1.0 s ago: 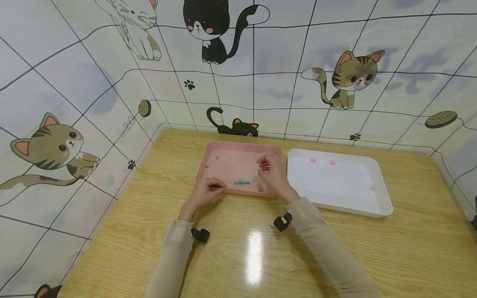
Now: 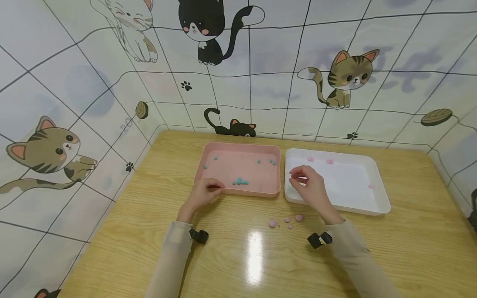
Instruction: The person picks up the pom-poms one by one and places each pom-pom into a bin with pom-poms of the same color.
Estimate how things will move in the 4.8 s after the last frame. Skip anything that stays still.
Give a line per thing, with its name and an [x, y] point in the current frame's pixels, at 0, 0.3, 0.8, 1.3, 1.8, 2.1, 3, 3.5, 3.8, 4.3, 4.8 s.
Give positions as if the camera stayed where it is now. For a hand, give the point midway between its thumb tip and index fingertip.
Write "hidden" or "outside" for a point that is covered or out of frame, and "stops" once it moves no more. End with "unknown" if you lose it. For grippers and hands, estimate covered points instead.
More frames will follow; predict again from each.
large pink pom-pom: [272, 223] [272, 223] [272, 223] [272, 223] [272, 223] [272, 223] [272, 223] [273, 223] [273, 222] [275, 219] [283, 207]
left hand: [227, 190] [227, 190] [228, 189] [240, 190] [257, 201] [268, 209] [280, 223] [280, 223] [279, 222] [282, 220] [289, 209]
right hand: [294, 177] [311, 182] [331, 190] [347, 200] [349, 207] stops

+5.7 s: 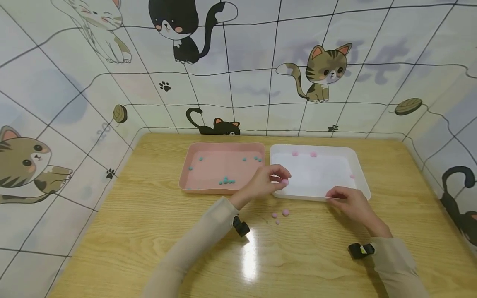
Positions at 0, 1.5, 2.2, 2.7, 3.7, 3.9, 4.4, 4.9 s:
large pink pom-pom: [285, 181] [313, 150] [313, 182] stops
left hand: [292, 181] [319, 149] [316, 149] [311, 159] [296, 185] [292, 191] [286, 205] [284, 213]

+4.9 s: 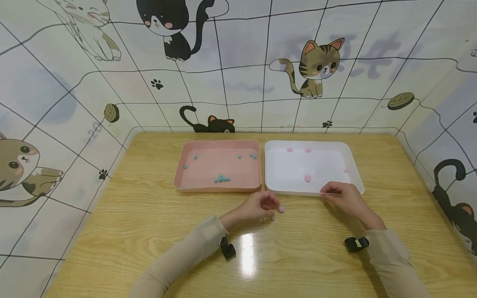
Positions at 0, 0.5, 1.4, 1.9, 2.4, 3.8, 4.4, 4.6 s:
medium pink pom-pom: hidden hidden [277, 191] [285, 175] [295, 158] [314, 176] stops
left hand: [280, 210] [278, 211] [283, 192] [291, 173] [301, 157] [312, 147] [305, 152] [304, 156]

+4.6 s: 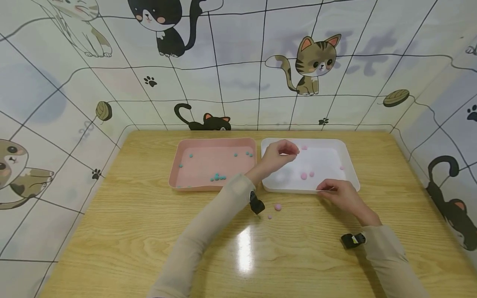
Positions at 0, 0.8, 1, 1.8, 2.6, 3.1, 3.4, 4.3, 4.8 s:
left hand: [301, 154] [297, 172] [296, 177] [284, 206] [279, 215] [276, 214] [276, 215] [281, 205] [286, 183]

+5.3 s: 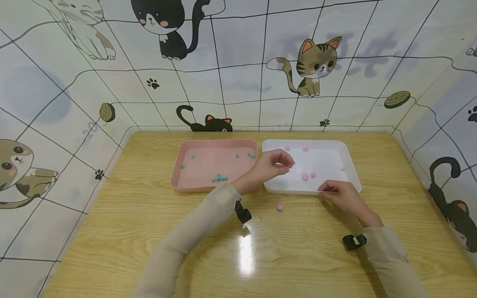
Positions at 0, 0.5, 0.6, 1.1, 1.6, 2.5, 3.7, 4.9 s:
small pink pom-pom: hidden hidden hidden hidden [302, 159] [300, 184] stops
left hand: [294, 167] [302, 156] [304, 154] [309, 149] [310, 148] [307, 162] [301, 188] [289, 209]

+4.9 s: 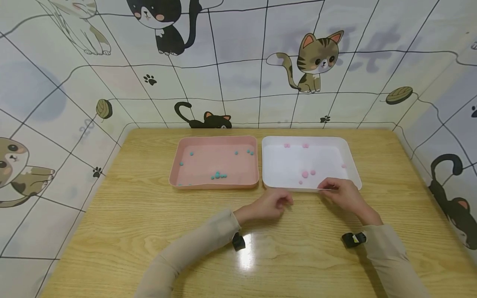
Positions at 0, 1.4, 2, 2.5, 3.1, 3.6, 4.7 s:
large pink pom-pom: hidden [291, 198] [296, 181] [298, 163] [299, 150] [300, 145] [308, 185]
left hand: [289, 207] [299, 198] [305, 181] [305, 162] [305, 150] [306, 145] [294, 147]

